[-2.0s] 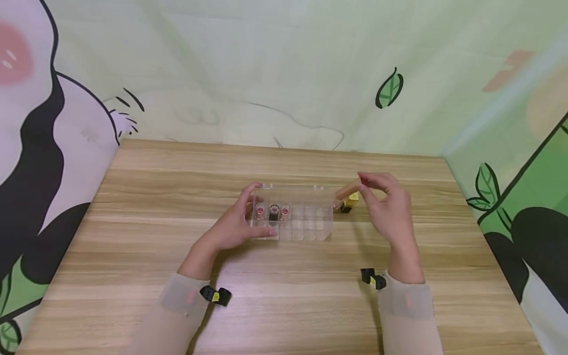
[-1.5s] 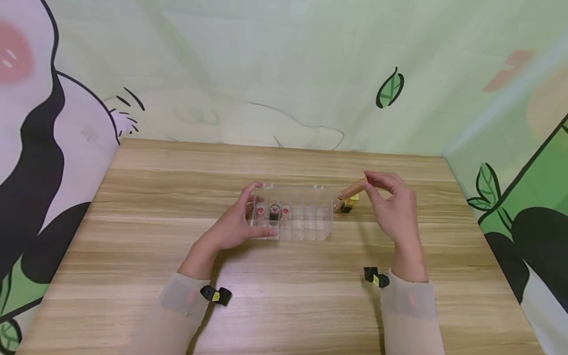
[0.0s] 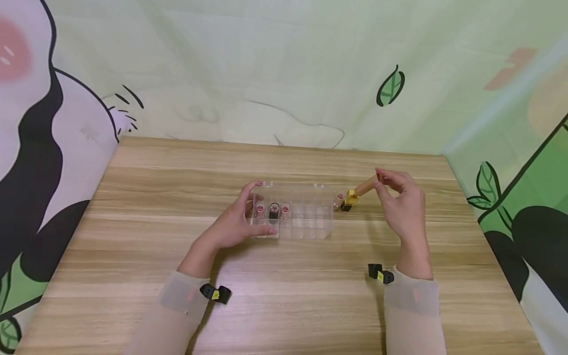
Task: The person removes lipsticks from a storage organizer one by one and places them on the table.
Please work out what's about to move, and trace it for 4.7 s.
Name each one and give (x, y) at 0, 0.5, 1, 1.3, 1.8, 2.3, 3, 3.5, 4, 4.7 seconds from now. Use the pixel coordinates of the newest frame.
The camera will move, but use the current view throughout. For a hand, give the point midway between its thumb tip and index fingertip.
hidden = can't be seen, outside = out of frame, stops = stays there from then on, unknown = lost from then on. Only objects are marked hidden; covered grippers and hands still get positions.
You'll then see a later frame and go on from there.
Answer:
tan square lipstick tube: (367, 186) (370, 187) (371, 188) (371, 189) (368, 192) (364, 196) (361, 199) stops
right hand: (366, 176) (368, 176) (369, 177) (368, 178) (363, 182) (359, 185) (356, 188) stops

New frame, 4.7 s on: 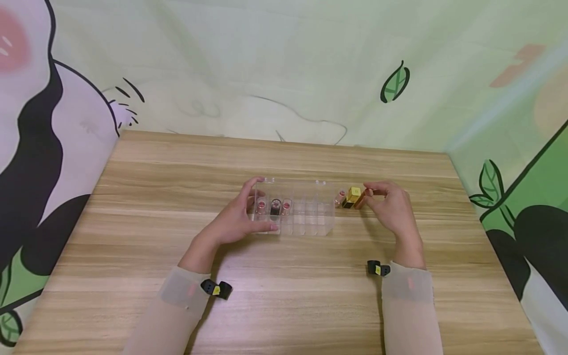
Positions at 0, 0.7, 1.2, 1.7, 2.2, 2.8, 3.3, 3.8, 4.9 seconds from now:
right hand: (356, 190) (354, 186) (346, 184) (338, 186) (329, 189) (318, 196) (315, 198) (311, 202) (293, 201)

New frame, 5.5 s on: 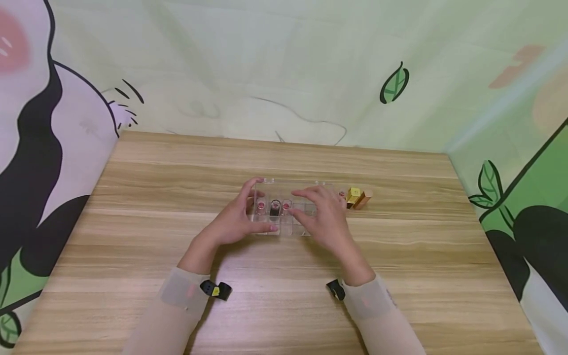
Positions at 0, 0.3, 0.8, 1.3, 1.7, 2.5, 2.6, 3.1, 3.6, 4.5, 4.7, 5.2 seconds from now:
rose-gold lipstick with clear cap: (286, 209) (286, 209) (287, 209) (286, 209) (286, 209) (287, 208) (287, 208) (287, 208) (290, 205) (298, 201) (300, 201) (306, 197)
right hand: (287, 200) (284, 200) (282, 205) (283, 206) (284, 205) (285, 203) (285, 203) (287, 201) (291, 197) (303, 191) (304, 190) (312, 186)

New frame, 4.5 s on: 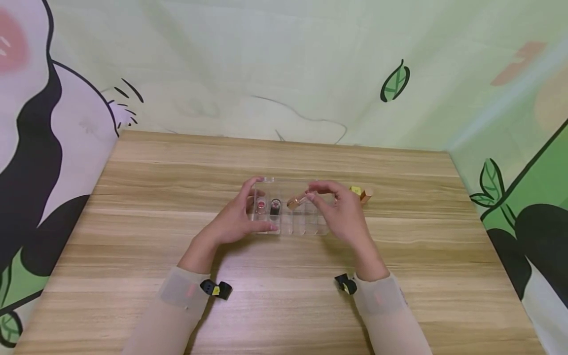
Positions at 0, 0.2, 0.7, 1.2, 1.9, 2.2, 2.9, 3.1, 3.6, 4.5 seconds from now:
rose-gold lipstick with clear cap: (298, 200) (300, 200) (306, 196) (312, 192) (319, 189) (322, 188) (332, 186) (335, 186) (343, 186) (346, 188)
right hand: (303, 190) (305, 189) (312, 185) (318, 183) (325, 180) (327, 179) (336, 176) (340, 175) (346, 175) (347, 177)

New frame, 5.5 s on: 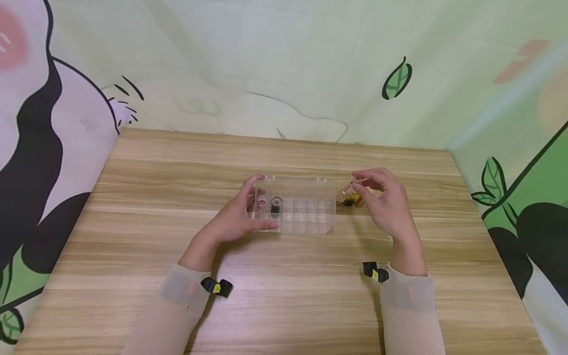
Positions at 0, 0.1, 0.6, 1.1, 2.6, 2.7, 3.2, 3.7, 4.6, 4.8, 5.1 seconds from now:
rose-gold lipstick with clear cap: (351, 187) (350, 188) (349, 192) (347, 196) (344, 204) (344, 205) stops
right hand: (345, 180) (344, 180) (343, 183) (342, 186) (338, 198) (338, 198) (336, 201) stops

